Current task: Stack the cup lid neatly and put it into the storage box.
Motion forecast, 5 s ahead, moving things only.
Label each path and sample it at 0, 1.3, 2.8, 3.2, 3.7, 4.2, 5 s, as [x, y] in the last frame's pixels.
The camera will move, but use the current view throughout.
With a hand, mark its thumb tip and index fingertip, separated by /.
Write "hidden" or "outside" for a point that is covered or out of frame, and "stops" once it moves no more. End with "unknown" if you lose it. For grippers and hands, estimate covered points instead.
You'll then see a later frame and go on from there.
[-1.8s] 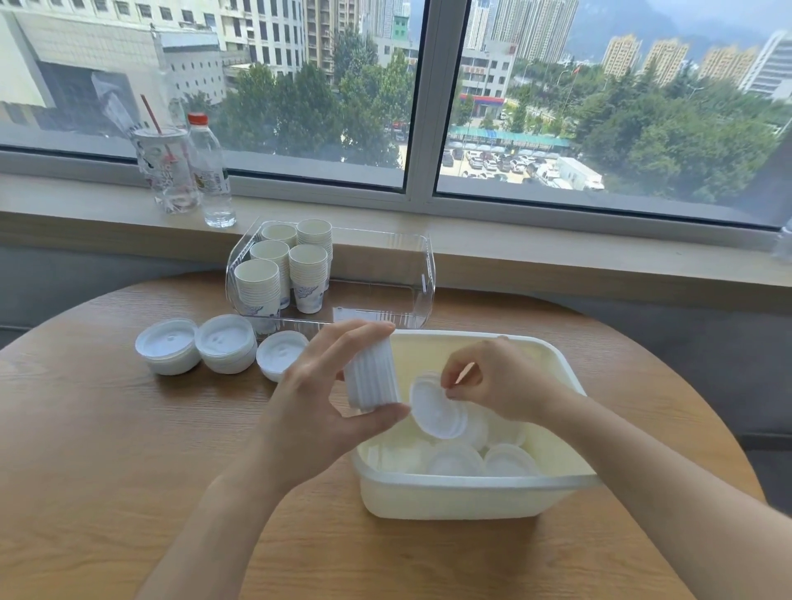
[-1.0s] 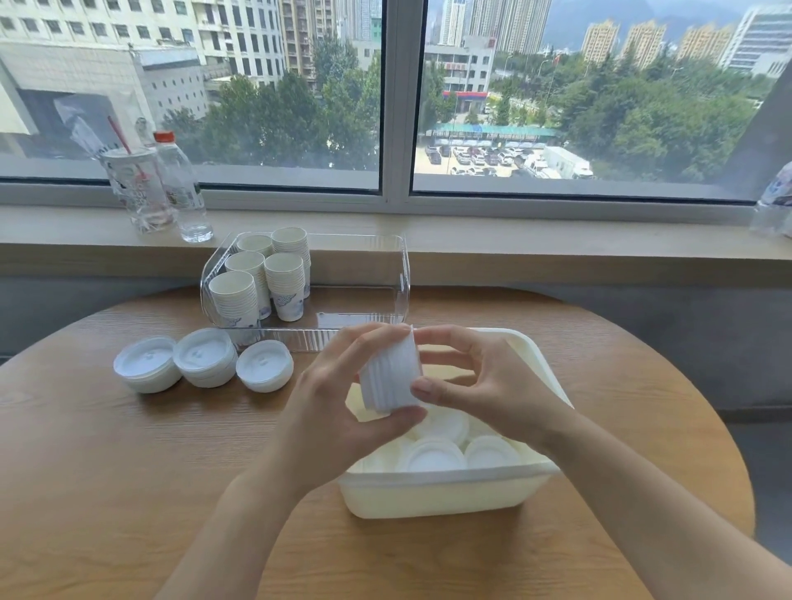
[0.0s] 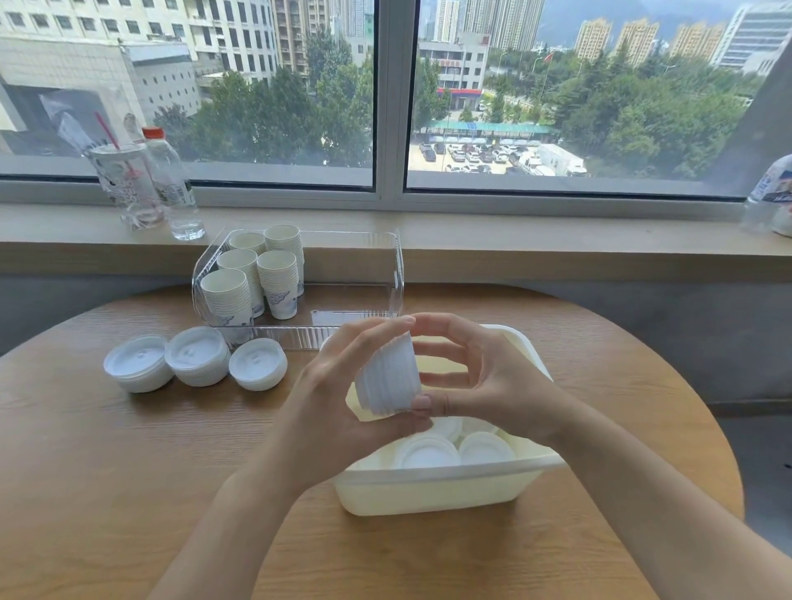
tall stack of white cup lids: [386, 374] [364, 373] [383, 373] [376, 376] [375, 378] [372, 376] [376, 361]
white cup lid: [441, 428] [436, 366] [407, 365] hidden hidden hidden hidden
white cup lid: hidden [432, 421] [432, 421] [432, 421] [425, 420] [428, 392] [401, 346]
left hand: [427, 416]/[410, 323] [401, 410]/[385, 331] [426, 413]/[405, 318] [409, 411]/[399, 335] [408, 415]/[399, 340] [406, 413]/[396, 336] [405, 398]/[385, 317]
right hand: [415, 404]/[405, 326] [443, 358]/[444, 353] [413, 391]/[402, 323] [436, 391]/[423, 358] [453, 414]/[433, 405] [442, 394]/[427, 391] [420, 376]/[405, 361]

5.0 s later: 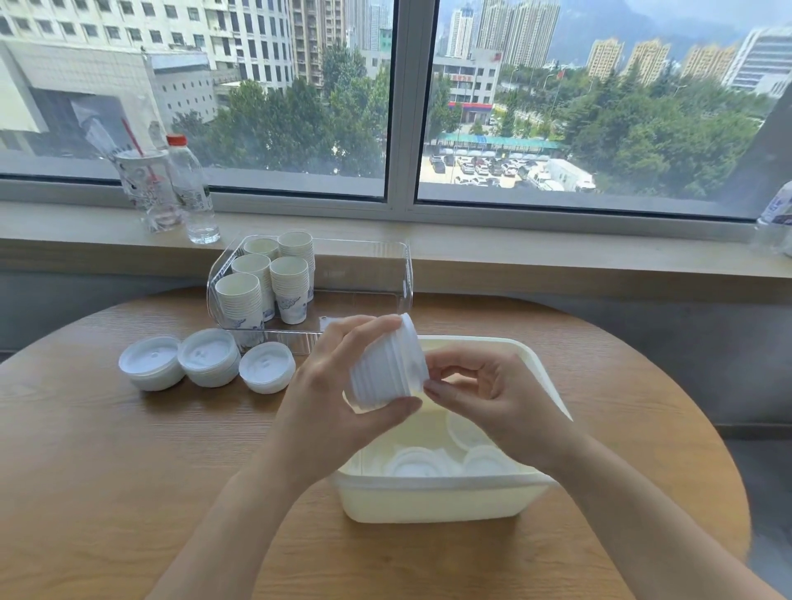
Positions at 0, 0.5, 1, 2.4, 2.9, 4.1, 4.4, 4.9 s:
tall stack of white cup lids: [386, 367] [389, 374] [395, 380] [369, 382] [370, 382] [384, 374] stops
white cup lid: [415, 353] [418, 366] [423, 372] hidden hidden hidden hidden hidden
white cup lid: [416, 465] [416, 465] [416, 465] [416, 465] [430, 426] [409, 361] stops
left hand: [413, 405]/[397, 325] [424, 408]/[409, 335] [431, 429]/[416, 327] [402, 417]/[391, 345] [403, 418]/[392, 345] [417, 409]/[401, 330] [420, 413]/[404, 334] [410, 413]/[399, 333]
right hand: [429, 384]/[415, 368] [423, 380]/[414, 365] [422, 405]/[414, 328] [441, 439]/[427, 441] [444, 402]/[440, 398] [424, 375]/[417, 320] [411, 394]/[413, 322] [423, 400]/[419, 324]

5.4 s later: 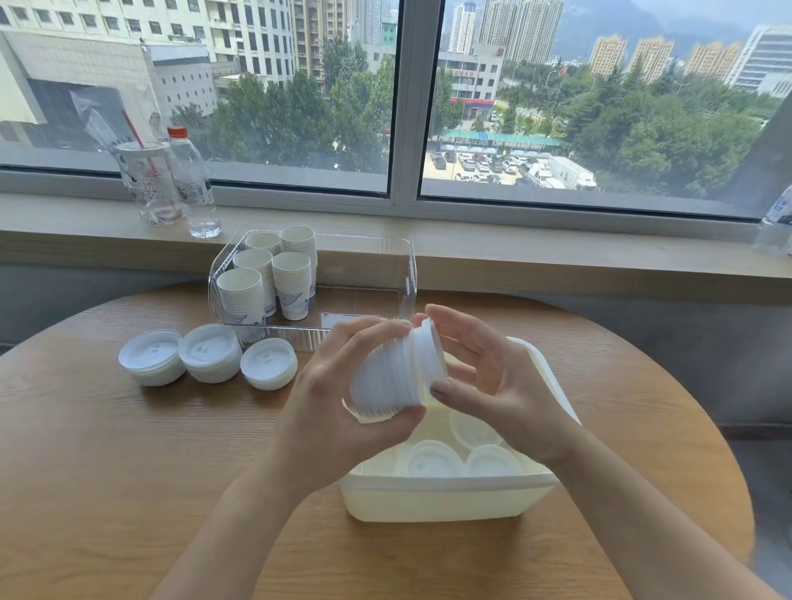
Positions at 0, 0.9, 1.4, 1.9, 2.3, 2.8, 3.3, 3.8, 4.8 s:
white cup lid: [432, 356] [414, 373] hidden hidden hidden hidden hidden hidden hidden
white cup lid: [431, 461] [431, 461] [431, 461] [429, 464] [442, 418] [428, 370] [406, 367] [412, 363] hidden
left hand: [418, 408]/[406, 332] [424, 414]/[412, 337] [415, 422]/[403, 346] [415, 422]/[402, 348] [414, 421]/[402, 346] [428, 423]/[406, 331] [417, 413]/[396, 328] [432, 423]/[403, 323] [426, 429]/[420, 351]
right hand: [428, 387]/[429, 314] [421, 400]/[417, 326] [444, 438]/[426, 434] [458, 446]/[442, 455] [463, 397]/[453, 400] [442, 346]/[443, 347] [422, 369]/[409, 340] [409, 405]/[420, 318] [473, 433]/[459, 389]

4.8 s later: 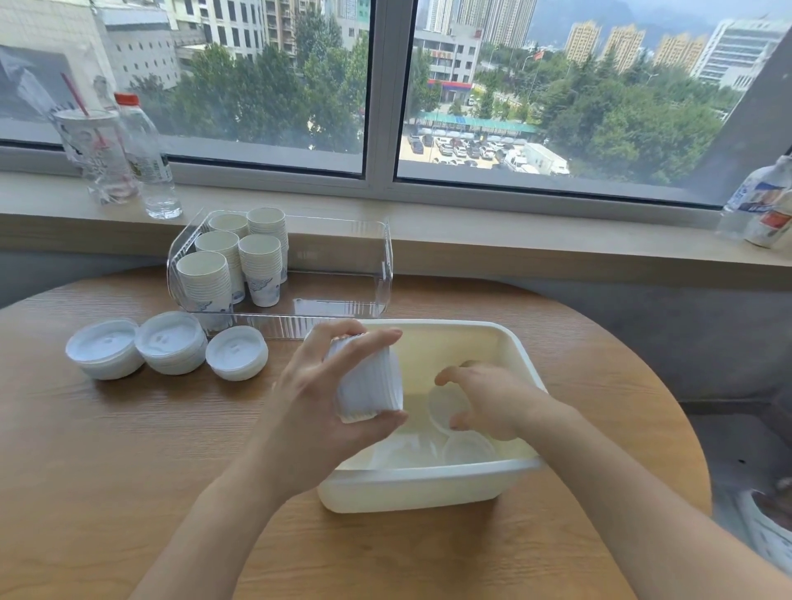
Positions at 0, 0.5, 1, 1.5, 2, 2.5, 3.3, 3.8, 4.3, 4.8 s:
tall stack of white cup lids: [369, 377] [357, 374] [338, 365] [335, 365] [358, 366] [378, 365] [328, 367] [300, 362] [298, 363] [350, 356]
white cup lid: [449, 407] [418, 421] [407, 419] [400, 406] [409, 339] [418, 351] hidden hidden hidden hidden
white cup lid: hidden hidden hidden hidden [387, 434] [387, 434] [387, 434] [384, 428] [385, 398] [389, 337]
left hand: [401, 418]/[396, 338] [389, 411]/[383, 333] [370, 405]/[362, 325] [369, 402]/[360, 323] [394, 402]/[378, 310] [415, 406]/[398, 309] [366, 400]/[350, 319] [341, 394]/[316, 312] [340, 395]/[312, 312] [385, 392]/[360, 308]
right hand: [450, 420]/[436, 375] [429, 429]/[402, 397] [411, 449]/[387, 385] [403, 424]/[384, 367] [422, 380]/[418, 291] [418, 397]/[404, 300] [398, 407]/[379, 330] [403, 458]/[357, 400] [390, 429]/[365, 359] [400, 388]/[394, 286]

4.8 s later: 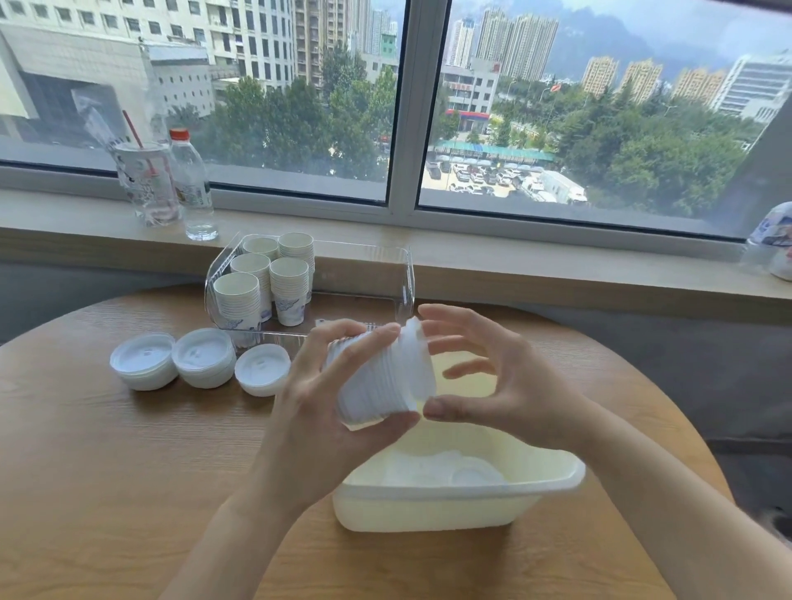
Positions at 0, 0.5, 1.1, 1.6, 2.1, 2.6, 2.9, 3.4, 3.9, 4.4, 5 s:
tall stack of white cup lids: [380, 377] [400, 382] [392, 389] [379, 393] [378, 390] [385, 387] [396, 384] [384, 376] [404, 359] [434, 347] [377, 405]
white cup lid: [420, 361] [436, 371] [423, 383] hidden hidden hidden hidden hidden hidden hidden hidden
white cup lid: [474, 474] [474, 474] [474, 474] [474, 474] [467, 458] [451, 365] [427, 370] [414, 360] [427, 338] hidden hidden
left hand: [412, 413]/[391, 332] [436, 424]/[412, 330] [425, 425]/[413, 345] [404, 430]/[401, 354] [403, 431]/[397, 353] [417, 422]/[398, 339] [429, 428]/[404, 329] [420, 414]/[394, 325] [434, 398]/[389, 302] [425, 400]/[398, 303] [341, 418]/[334, 357]
right hand: [426, 410]/[422, 313] [431, 425]/[419, 327] [431, 427]/[420, 333] [472, 481]/[436, 439] [461, 431]/[451, 429] [450, 342]/[453, 333] [432, 347]/[435, 338] [414, 363]/[412, 312] [431, 372]/[418, 300] [440, 370]/[447, 289] [374, 430]/[367, 361]

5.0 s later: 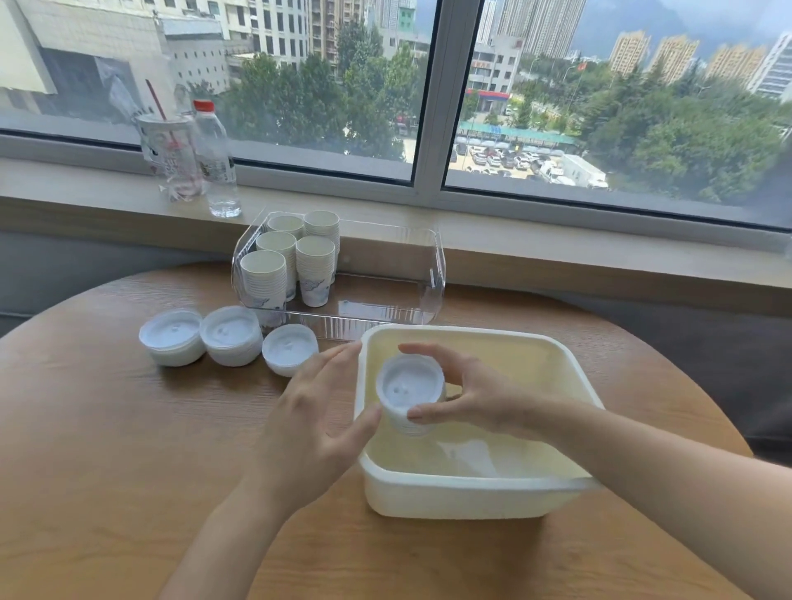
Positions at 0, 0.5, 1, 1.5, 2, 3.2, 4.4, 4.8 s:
tall stack of white cup lids: [410, 391] [405, 412] [414, 409] [399, 403] stops
short stack of white cup lids: [290, 350] [290, 350] [290, 350] [290, 350] [290, 350] [297, 328] [466, 375] [468, 401]
left hand: [378, 404]/[368, 341] [370, 406]/[363, 352] [372, 405]/[368, 351] [372, 404]/[366, 351] [315, 374]/[298, 337] [323, 347]/[270, 300] [469, 406]/[443, 334] [408, 378]/[388, 335]
right hand: [407, 417]/[399, 345] [409, 441]/[396, 372] [412, 429]/[404, 358] [411, 430]/[397, 356] [397, 344]/[393, 298] [322, 304]/[309, 278] [489, 394]/[472, 337] [479, 409]/[464, 363]

